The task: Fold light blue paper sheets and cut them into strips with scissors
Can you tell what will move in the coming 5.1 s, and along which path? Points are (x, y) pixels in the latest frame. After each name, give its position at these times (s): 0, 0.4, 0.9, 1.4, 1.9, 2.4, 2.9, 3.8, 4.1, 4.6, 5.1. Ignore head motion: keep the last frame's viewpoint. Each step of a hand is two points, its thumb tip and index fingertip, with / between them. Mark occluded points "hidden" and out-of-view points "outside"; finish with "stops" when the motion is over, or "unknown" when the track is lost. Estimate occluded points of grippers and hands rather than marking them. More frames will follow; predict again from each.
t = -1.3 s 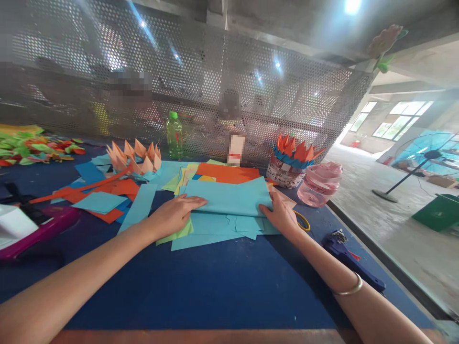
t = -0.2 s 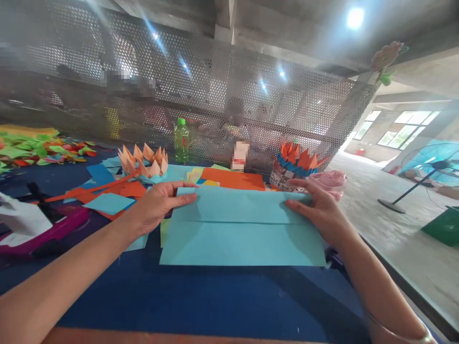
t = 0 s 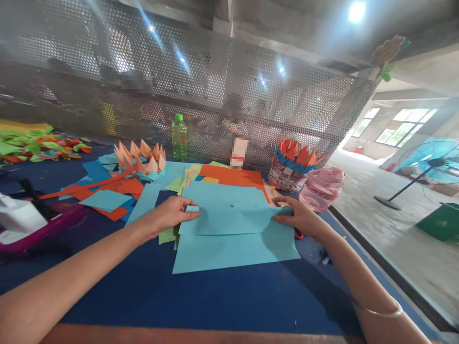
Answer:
large light blue paper sheet: (235, 235) (237, 238) (237, 266) (237, 271) (244, 277) (244, 278) (244, 274) (244, 275) (249, 276) stops
small light green paper square: (169, 234) (169, 234) (169, 234) (169, 234) (169, 234) (172, 227) (206, 219) (205, 218) (207, 218) (209, 218) (203, 222)
left hand: (204, 215)/(199, 210) (207, 213)/(206, 209) (208, 220)/(212, 217) (205, 219)/(211, 213) (187, 214)/(183, 208) (177, 218)/(171, 213) (208, 211)/(202, 212) (209, 211)/(202, 211) stops
right hand: (273, 217)/(272, 201) (268, 205)/(262, 205) (235, 242)/(236, 237) (232, 243)/(243, 244) (236, 250)/(240, 249) (238, 250)/(239, 249) (236, 246)/(241, 245) (238, 226)/(247, 245) (236, 230)/(248, 242) (238, 229)/(253, 239) (236, 234)/(245, 246)

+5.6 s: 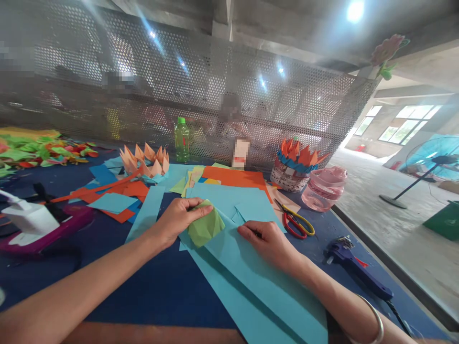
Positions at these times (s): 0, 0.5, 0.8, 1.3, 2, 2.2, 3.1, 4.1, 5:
large light blue paper sheet: (255, 278) (259, 286) (259, 285) (255, 285) (259, 287) (257, 288) stops
small light green paper square: (206, 225) (211, 231) (212, 229) (214, 227) (217, 233) (216, 232) (219, 229) (214, 237) (215, 238)
left hand: (216, 208)/(213, 213) (222, 215)/(218, 223) (222, 210)/(221, 219) (222, 210)/(221, 219) (221, 222)/(213, 229) (221, 221)/(206, 231) (222, 220)/(216, 223) (223, 218)/(215, 231) (224, 215)/(213, 231)
right hand: (239, 228)/(251, 244) (231, 229)/(249, 244) (230, 226)/(250, 238) (227, 229)/(247, 239) (232, 226)/(239, 239) (231, 227)/(242, 240) (230, 231)/(241, 239) (230, 237)/(240, 246) (231, 228)/(233, 240)

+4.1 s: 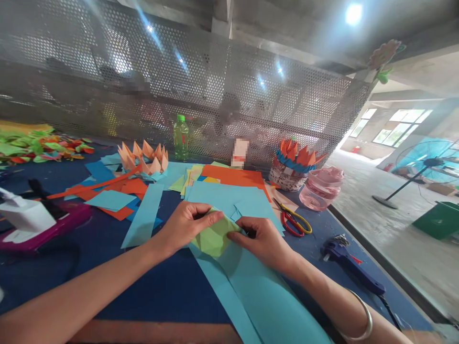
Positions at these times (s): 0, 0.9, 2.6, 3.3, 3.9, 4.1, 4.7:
small light green paper square: (215, 234) (216, 235) (225, 221) (217, 231) (216, 233) stops
left hand: (225, 215)/(216, 229) (226, 213)/(214, 229) (224, 218)/(222, 214) (223, 210)/(217, 210) (224, 212)/(216, 216) (225, 211)/(214, 218) (222, 210)/(215, 203)
right hand: (230, 234)/(241, 243) (232, 226)/(233, 238) (238, 216)/(241, 229) (234, 224)/(234, 235) (233, 226)/(232, 237) stops

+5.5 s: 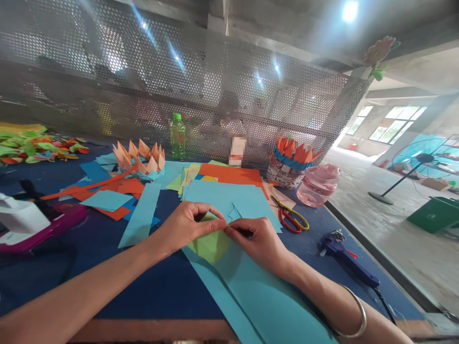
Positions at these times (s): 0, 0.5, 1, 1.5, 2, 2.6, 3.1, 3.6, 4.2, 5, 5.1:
large light blue paper sheet: (252, 289) (253, 291) (252, 292) (249, 292) (246, 275) (224, 283) (227, 194) (222, 210) (217, 216) stops
small light green paper square: (210, 239) (210, 239) (208, 239) (208, 239) (225, 211) (227, 220) (270, 183) (256, 199) (254, 207) stops
left hand: (226, 223)/(223, 224) (225, 219)/(223, 224) (223, 211)/(224, 224) (222, 213)/(217, 226) (219, 215)/(220, 211) (220, 215)/(219, 207) (215, 192)/(211, 186) (196, 215)/(193, 206) (233, 243)/(239, 217) (232, 243)/(239, 225) (232, 243)/(240, 226)
right hand: (228, 230)/(230, 242) (228, 229)/(233, 243) (227, 230)/(233, 246) (226, 230)/(229, 244) (240, 210)/(238, 219) (236, 220)/(244, 225) (266, 191)/(272, 196) (256, 209)/(259, 206) (255, 218)/(265, 198) stops

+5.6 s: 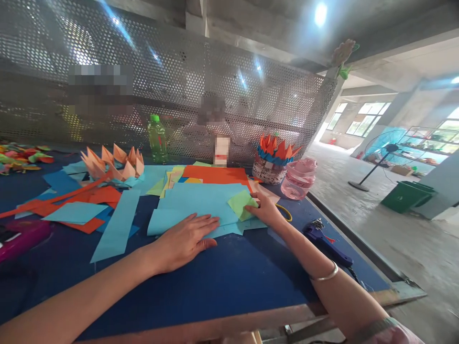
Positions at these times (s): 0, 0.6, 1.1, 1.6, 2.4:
large light blue paper sheet: (202, 216) (200, 216) (202, 220) (209, 222) (210, 226)
small light green paper square: (242, 204) (241, 207) (243, 218) (245, 224) (248, 227)
left hand: (216, 242)/(224, 224) (214, 242)/(224, 222) (213, 244)/(223, 231) (186, 222)/(180, 195) (179, 219)/(171, 194)
right hand: (246, 208)/(247, 198) (249, 211)/(256, 213) (251, 223)/(249, 205) (249, 231)/(249, 207) (253, 229)/(252, 207)

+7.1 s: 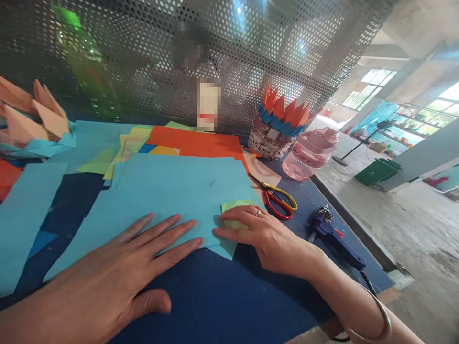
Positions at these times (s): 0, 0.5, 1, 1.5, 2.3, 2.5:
large light blue paper sheet: (164, 235) (169, 234) (169, 233) (169, 233) (174, 234) (177, 235)
left hand: (176, 307)/(202, 246) (175, 304)/(203, 246) (173, 307)/(203, 248) (170, 300)/(200, 248) (179, 308)/(208, 251) (173, 295)/(209, 254)
right hand: (256, 238)/(217, 233) (263, 247)/(211, 244) (260, 249)/(210, 244) (231, 248)/(205, 245) (253, 253)/(207, 249) (249, 249)/(207, 249)

